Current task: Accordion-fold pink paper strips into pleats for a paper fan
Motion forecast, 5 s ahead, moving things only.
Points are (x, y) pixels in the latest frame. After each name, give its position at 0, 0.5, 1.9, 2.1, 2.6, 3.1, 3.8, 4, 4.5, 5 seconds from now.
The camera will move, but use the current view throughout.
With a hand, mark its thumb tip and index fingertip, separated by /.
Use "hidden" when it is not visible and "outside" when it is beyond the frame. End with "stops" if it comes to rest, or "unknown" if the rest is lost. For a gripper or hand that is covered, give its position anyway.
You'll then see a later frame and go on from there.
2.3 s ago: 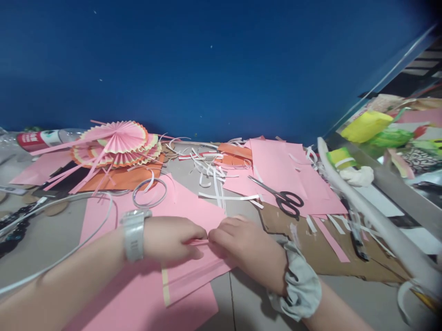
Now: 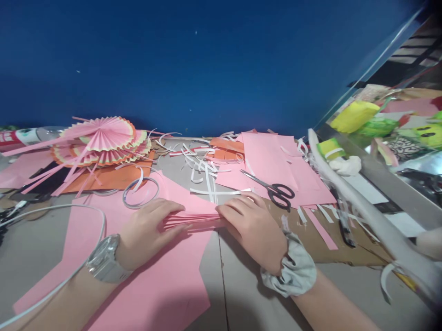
left hand: (188, 225)/(183, 209) (183, 222)/(186, 208) (181, 208)/(181, 216) (180, 207)/(181, 210) (176, 203)/(179, 206) (175, 203)/(177, 206) (177, 277)/(179, 194) (191, 238)/(190, 202) (191, 238)/(191, 209) (185, 225)/(195, 207)
right hand: (224, 216)/(219, 215) (228, 208)/(222, 206) (213, 225)/(218, 240) (212, 225)/(214, 238) (215, 228)/(216, 237) (215, 228)/(215, 232) (228, 215)/(222, 209) (229, 215)/(220, 209) (218, 221)/(217, 207) (222, 217)/(219, 214)

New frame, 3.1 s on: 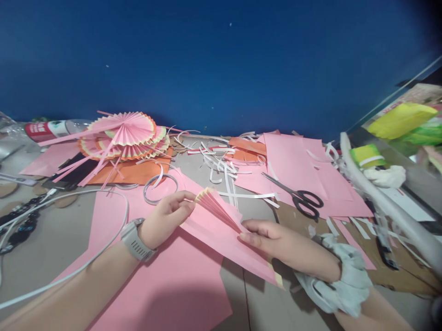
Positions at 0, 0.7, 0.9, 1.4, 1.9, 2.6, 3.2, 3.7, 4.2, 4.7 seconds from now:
pleated pink paper with yellow edges: (229, 231) (226, 225) (226, 222) (226, 224) (227, 219) (229, 218) (231, 219) (229, 219) (224, 229) (229, 232)
left hand: (197, 203)/(199, 206) (205, 282)/(205, 195) (213, 241)/(213, 204) (214, 240)/(213, 211) (208, 226)/(218, 209) (203, 223)/(204, 215) (204, 222)/(206, 219) (203, 220)/(203, 211) (216, 235)/(215, 218) (212, 229)/(213, 225)
right hand: (240, 233)/(236, 237) (252, 220)/(244, 213) (253, 220)/(242, 212) (242, 225)/(238, 210) (246, 222)/(241, 218) (255, 219)/(248, 215) (258, 219)/(248, 216) (257, 220)/(249, 216) (240, 228)/(230, 223) (245, 227)/(234, 222)

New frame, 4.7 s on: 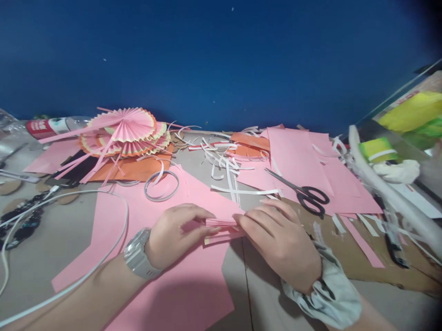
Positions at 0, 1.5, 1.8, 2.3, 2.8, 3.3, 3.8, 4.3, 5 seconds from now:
pleated pink paper with yellow edges: (231, 229) (231, 243) (230, 245) (228, 238) (228, 241) (229, 241) (228, 238) (227, 235) (228, 222)
left hand: (214, 226)/(215, 222) (217, 241)/(220, 236) (215, 242)/(215, 241) (217, 246)/(222, 235) (226, 258)/(227, 231) (220, 236)/(225, 234) (218, 231)/(227, 229) (216, 228)/(222, 227) (199, 214)/(207, 214)
right hand: (247, 224)/(236, 219) (241, 233)/(230, 229) (239, 235)/(227, 231) (241, 233)/(231, 229) (243, 231)/(234, 231) (239, 231)/(232, 233) (238, 230)/(231, 229) (242, 228)/(237, 234) (248, 222)/(246, 216)

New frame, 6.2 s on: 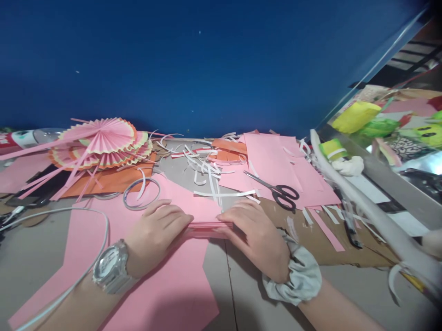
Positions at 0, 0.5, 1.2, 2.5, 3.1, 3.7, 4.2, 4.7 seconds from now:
pleated pink paper with yellow edges: (204, 228) (199, 235) (203, 243) (201, 224) (213, 216) (209, 228) (211, 239) (209, 238)
left hand: (188, 226)/(192, 220) (193, 228)/(198, 222) (193, 235)/(203, 235) (185, 226)/(190, 219) (179, 214)/(182, 217) (192, 227)/(190, 234) (202, 230)/(200, 246) (200, 227)/(201, 218)
right hand: (222, 225)/(220, 221) (217, 230)/(214, 234) (211, 239)/(210, 244) (234, 216)/(229, 219) (248, 196)/(247, 202) (236, 201)/(238, 209) (213, 231)/(204, 224) (208, 229)/(205, 232)

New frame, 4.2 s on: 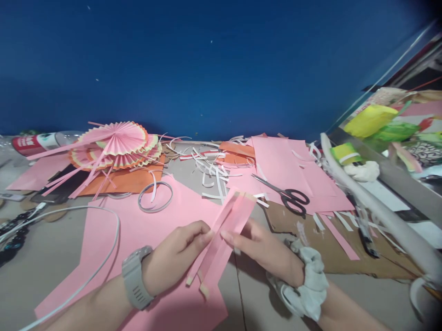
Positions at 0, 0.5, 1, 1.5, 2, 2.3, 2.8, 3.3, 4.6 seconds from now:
pleated pink paper with yellow edges: (221, 241) (219, 240) (220, 229) (224, 229) (223, 230) (220, 229) (217, 239) (218, 242) (212, 246)
left hand: (212, 232)/(210, 248) (210, 228)/(211, 220) (209, 244)/(216, 229) (213, 246)/(218, 224) (214, 245)/(214, 223) (210, 244)/(211, 222) (209, 240)/(210, 221) (208, 243)/(210, 231) (206, 241)/(196, 249)
right hand: (223, 233)/(213, 226) (218, 231)/(215, 234) (215, 234)/(212, 243) (230, 217)/(219, 213) (244, 205)/(254, 223) (237, 212)/(232, 217) (236, 222)/(227, 218) (234, 223)/(232, 221) (225, 238)/(223, 239)

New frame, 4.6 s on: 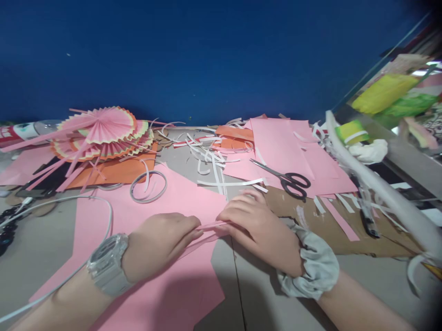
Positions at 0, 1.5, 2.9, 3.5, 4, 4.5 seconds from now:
pleated pink paper with yellow edges: (207, 234) (205, 240) (205, 241) (207, 245) (209, 231) (218, 214)
left hand: (200, 229)/(191, 237) (204, 231)/(203, 232) (204, 232)/(207, 234) (207, 232)/(207, 232) (200, 225)/(198, 226) (193, 217)/(194, 217)
right hand: (220, 225)/(219, 225) (214, 233)/(215, 230) (216, 232)/(214, 235) (220, 223)/(219, 228) (237, 201)/(236, 207) (249, 188)/(248, 192)

